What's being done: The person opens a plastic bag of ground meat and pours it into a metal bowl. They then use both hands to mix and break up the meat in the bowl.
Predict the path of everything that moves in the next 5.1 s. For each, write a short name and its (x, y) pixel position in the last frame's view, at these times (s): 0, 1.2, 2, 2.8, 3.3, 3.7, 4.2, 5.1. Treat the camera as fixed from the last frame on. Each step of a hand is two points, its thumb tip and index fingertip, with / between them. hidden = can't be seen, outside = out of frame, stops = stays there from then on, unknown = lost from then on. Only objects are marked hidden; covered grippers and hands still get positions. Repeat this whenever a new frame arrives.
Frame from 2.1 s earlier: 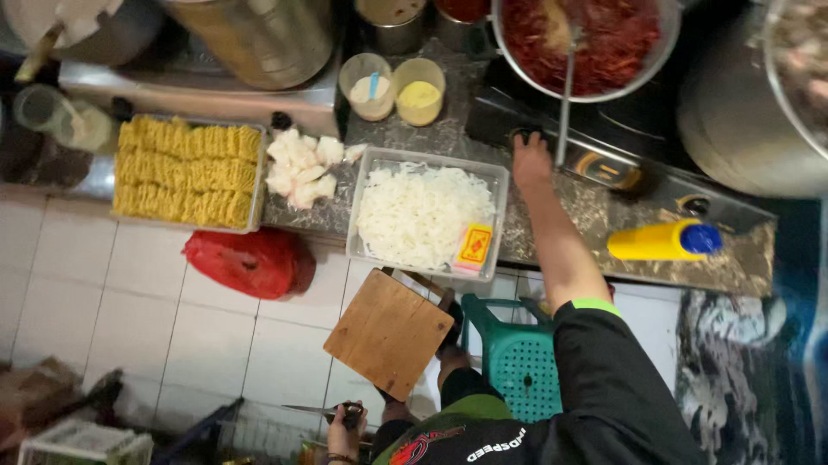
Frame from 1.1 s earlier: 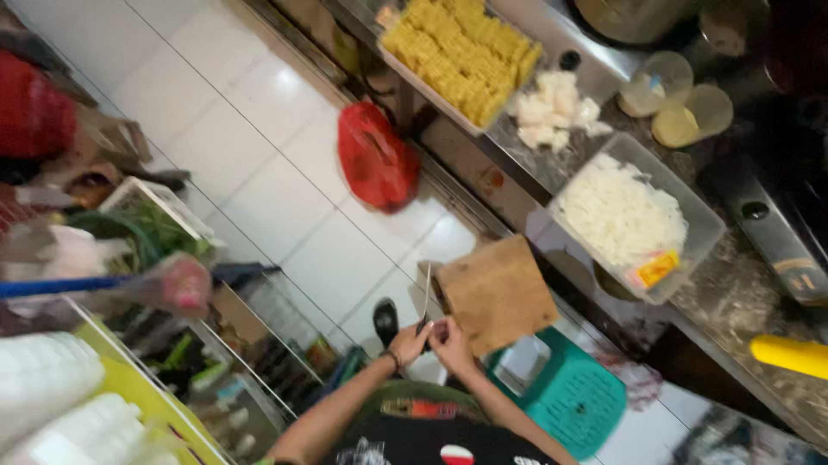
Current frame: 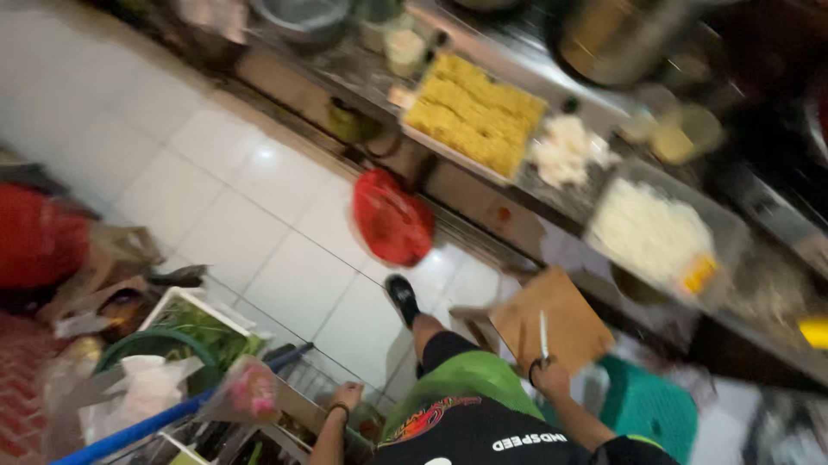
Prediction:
black-handled scissors: (542, 354) (281, 144) (199, 3) outside (226, 20) outside outside outside
pink-labelled plastic bag of ground meat: hidden (245, 43) (245, 43) (254, 34) (248, 32) (239, 20) (230, 18) (224, 6)
left hand: (375, 366)/(365, 371) (222, 179)/(222, 186) (237, 64)/(235, 73) (251, 35)/(263, 21) (250, 20)/(253, 25) (244, 7)/(247, 11) (247, 6)/(250, 9) (243, 2)/(248, 3)
right hand: (526, 360)/(529, 356) (304, 179)/(313, 170) (235, 62)/(242, 45) (265, 41)/(281, 28) (228, 73)/(261, 63) (229, 58)/(258, 44) (232, 39)/(254, 21) (220, 28)/(250, 12)

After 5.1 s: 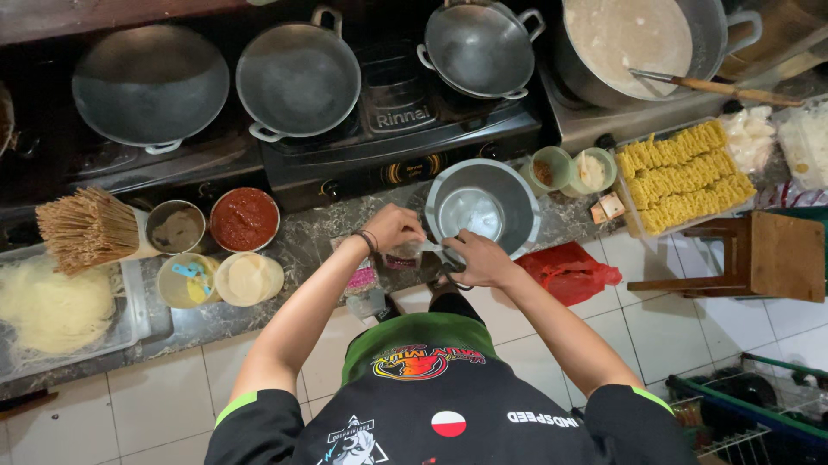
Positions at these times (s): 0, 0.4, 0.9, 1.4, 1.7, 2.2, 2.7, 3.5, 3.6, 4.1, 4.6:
black-handled scissors: (441, 252) (444, 254) (436, 249) (437, 257) (534, 284) (546, 257) (560, 250) stops
pink-labelled plastic bag of ground meat: (401, 256) (404, 252) (406, 257) (419, 256) (429, 250) (429, 250) (426, 271) (472, 275) (465, 280) (478, 256) (434, 275)
left hand: (422, 239)/(421, 235) (421, 243)/(423, 240) (423, 241)/(423, 236) (424, 241)/(425, 239) (402, 238)/(401, 239) (403, 283)/(394, 253) (398, 280)/(401, 276) (441, 276)/(438, 274) (437, 264)/(436, 262) (470, 265)/(399, 230) (420, 261)/(412, 263)
right hand: (444, 284)/(444, 243) (454, 274)/(445, 243) (440, 275)/(441, 242) (437, 274)/(438, 244) (525, 285)/(541, 266) (546, 259)/(549, 258) (465, 282)/(464, 258) (472, 261)/(471, 259) (482, 261)/(473, 261) (503, 234)/(501, 236) (440, 254)/(438, 257)

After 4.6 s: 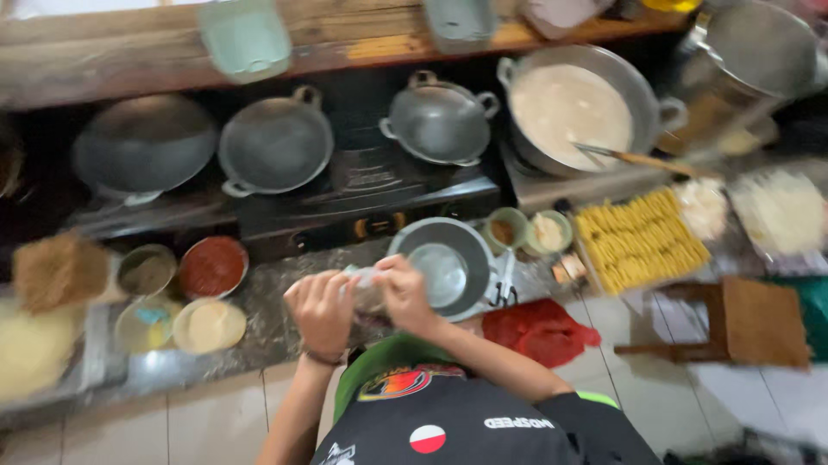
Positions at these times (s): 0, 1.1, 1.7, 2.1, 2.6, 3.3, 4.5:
pink-labelled plastic bag of ground meat: (366, 292) (382, 325) (368, 318) (362, 311) (373, 317) (345, 305) (405, 285)
left hand: (354, 280)/(346, 280) (375, 305)/(374, 315) (369, 314)/(371, 312) (373, 309)/(376, 309) (358, 323)/(357, 345) (367, 339)/(337, 295) (404, 291)/(388, 267)
right hand: (377, 278)/(376, 281) (395, 316)/(394, 314) (380, 328)/(383, 313) (383, 304)/(386, 305) (395, 297)/(402, 299) (400, 329)/(373, 266) (414, 283)/(416, 263)

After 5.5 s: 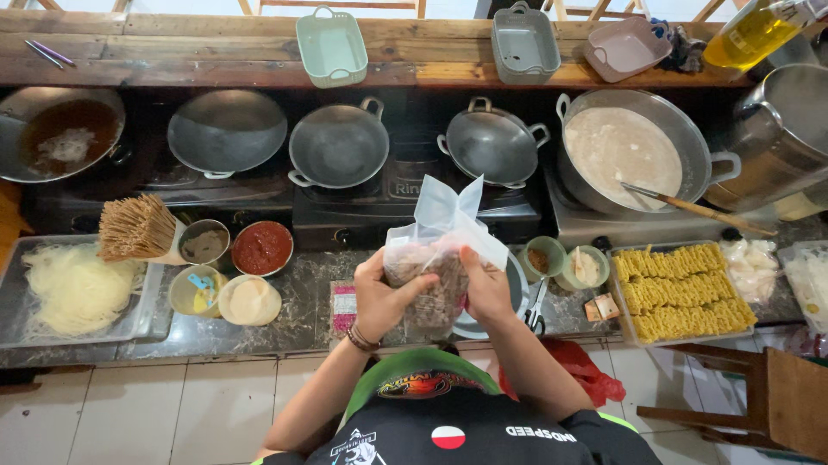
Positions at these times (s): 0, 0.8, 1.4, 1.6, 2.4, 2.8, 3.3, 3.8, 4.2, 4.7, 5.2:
pink-labelled plastic bag of ground meat: (435, 271) (441, 274) (447, 271) (447, 269) (444, 271) (440, 280) (474, 293) (499, 336) (507, 351) stops
left hand: (435, 277)/(422, 249) (423, 275)/(424, 268) (437, 294)/(432, 261) (436, 295)/(429, 263) (421, 280)/(424, 257) (441, 286)/(434, 266) (457, 260)/(474, 274) (461, 281)/(477, 279) (462, 300)/(474, 301) (469, 297)/(473, 298) (485, 314)/(494, 308)
right hand: (467, 248)/(450, 245) (465, 253)/(452, 248) (474, 251)/(459, 251) (477, 250)/(470, 239) (472, 248)/(454, 254) (472, 259)/(460, 255) (493, 323)/(476, 276) (539, 368)/(519, 359) (536, 353)/(525, 357) (533, 347)/(524, 351) (525, 341)/(519, 349)

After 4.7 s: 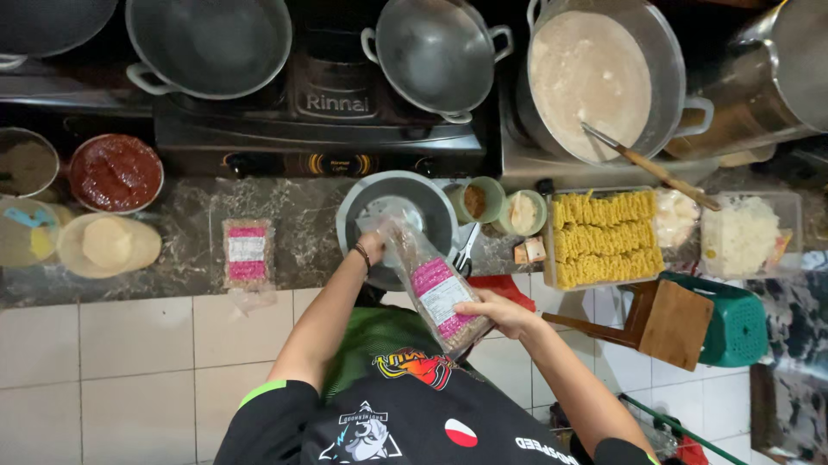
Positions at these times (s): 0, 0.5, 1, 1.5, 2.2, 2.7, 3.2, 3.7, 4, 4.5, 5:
pink-labelled plastic bag of ground meat: (432, 287) (430, 289) (427, 290) (429, 282) (431, 283) (430, 282) (419, 270) (418, 251) (414, 254) (418, 258) (420, 262)
left hand: (397, 216)/(402, 215) (413, 239)/(423, 232) (406, 221)/(414, 229) (404, 222)/(415, 221) (411, 223)/(416, 229) (411, 233)/(418, 235) (415, 234)/(427, 238) (417, 249)/(426, 234) (411, 220)/(429, 228) (411, 220)/(427, 230) (404, 214)/(426, 222)
right hand: (457, 307)/(447, 297) (450, 307)/(442, 300) (446, 309)/(446, 304) (447, 307)/(447, 304) (450, 309)/(449, 304) (449, 312)/(451, 298) (443, 297)/(451, 279) (443, 263)/(447, 244) (434, 270)/(435, 248) (444, 269)/(445, 248) (454, 273)/(457, 249)

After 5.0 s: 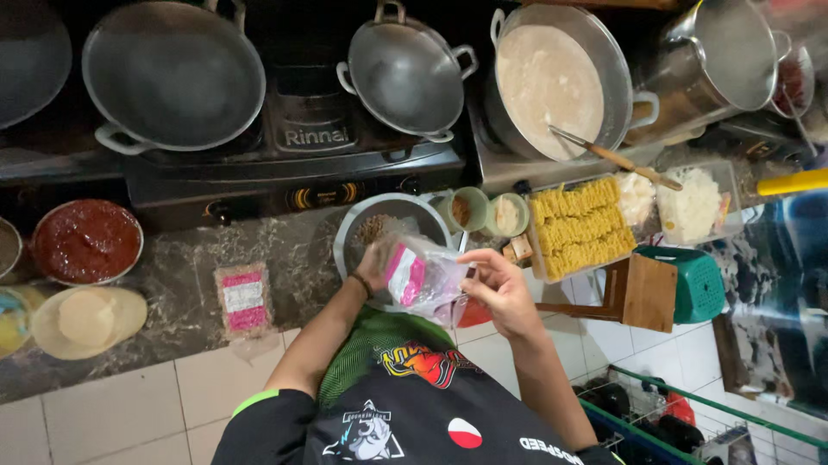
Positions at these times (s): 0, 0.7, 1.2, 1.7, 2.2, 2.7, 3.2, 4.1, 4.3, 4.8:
pink-labelled plastic bag of ground meat: (418, 275) (457, 311) (443, 316) (438, 313) stops
left hand: (388, 228)/(410, 232) (415, 236)/(425, 242) (401, 236)/(405, 236) (408, 244)/(409, 249) (406, 233)/(408, 236) (395, 237)/(398, 233) (397, 235)/(400, 237) (409, 246)/(409, 248) (406, 241)/(404, 239) (394, 242)/(397, 234)
right hand: (462, 283)/(460, 259) (435, 263)/(434, 258) (416, 279)/(422, 268) (411, 277)/(413, 272) (414, 274)/(416, 266) (416, 275)/(418, 267) (415, 274)/(419, 264) (403, 272)/(407, 270) (402, 269)/(407, 268) (404, 265)/(403, 263)

